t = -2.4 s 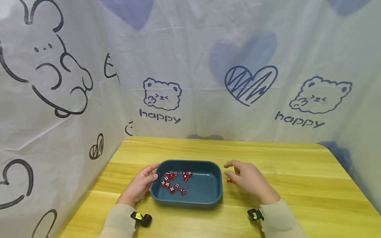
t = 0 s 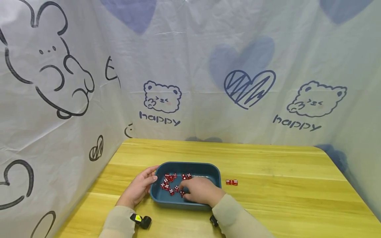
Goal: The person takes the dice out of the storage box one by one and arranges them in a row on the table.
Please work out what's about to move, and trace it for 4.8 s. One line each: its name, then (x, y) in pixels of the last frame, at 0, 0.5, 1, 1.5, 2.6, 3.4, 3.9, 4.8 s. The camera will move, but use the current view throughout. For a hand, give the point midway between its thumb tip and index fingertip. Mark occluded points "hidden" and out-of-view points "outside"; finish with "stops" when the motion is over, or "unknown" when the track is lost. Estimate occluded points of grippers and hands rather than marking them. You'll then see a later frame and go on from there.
red die with white pips: (182, 194) (183, 196) (184, 189) (190, 183) (216, 174) (236, 173) (240, 179) (239, 182)
right hand: (180, 191) (181, 192) (182, 186) (187, 180) (212, 172) (231, 172) (235, 177) (233, 179)

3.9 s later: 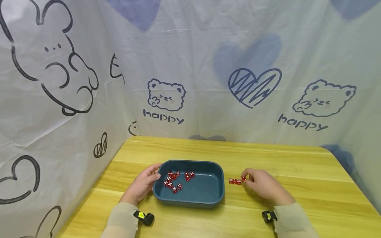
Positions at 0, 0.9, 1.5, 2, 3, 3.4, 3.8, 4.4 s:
right hand: (238, 176) (237, 179) (234, 174) (228, 169) (195, 158) (181, 163) (175, 173) (175, 175)

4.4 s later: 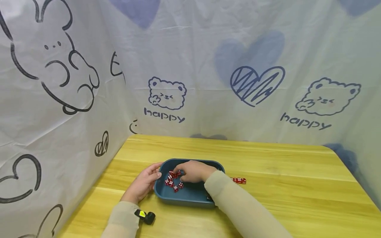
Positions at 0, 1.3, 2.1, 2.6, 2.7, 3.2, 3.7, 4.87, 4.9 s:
red die with white pips: (175, 175) (180, 179) (175, 168) (177, 161) (179, 161) (191, 159) (204, 161) (237, 166) (238, 167)
right hand: (176, 174) (179, 177) (174, 165) (177, 161) (178, 160) (189, 158) (201, 161) (233, 166) (234, 167)

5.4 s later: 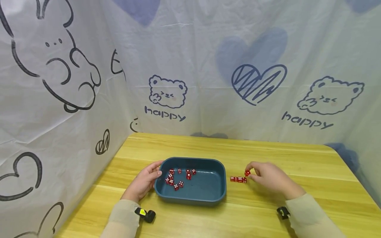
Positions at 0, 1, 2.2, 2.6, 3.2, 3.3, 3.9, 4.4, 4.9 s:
right hand: (242, 170) (244, 177) (227, 168) (217, 167) (205, 168) (203, 168) (192, 168) (188, 168) (182, 168)

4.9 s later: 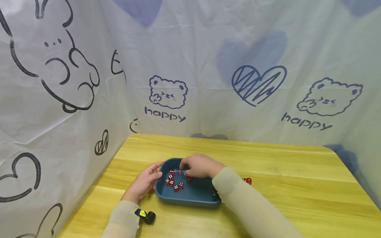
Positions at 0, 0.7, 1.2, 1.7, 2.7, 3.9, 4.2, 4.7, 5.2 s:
red die with white pips: (189, 178) (190, 179) (187, 175) (186, 168) (201, 166) (227, 169) (235, 170) (245, 173) (253, 178)
right hand: (182, 169) (189, 176) (186, 173) (185, 167) (199, 165) (224, 168) (231, 169) (241, 171) (248, 176)

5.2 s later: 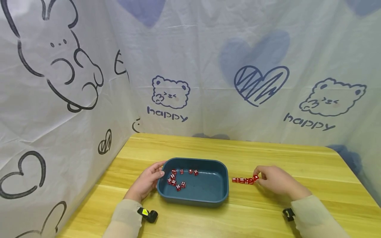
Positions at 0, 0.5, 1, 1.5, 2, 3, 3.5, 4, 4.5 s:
right hand: (250, 176) (251, 178) (250, 179) (247, 177) (240, 174) (226, 171) (218, 171) (206, 169) (189, 169)

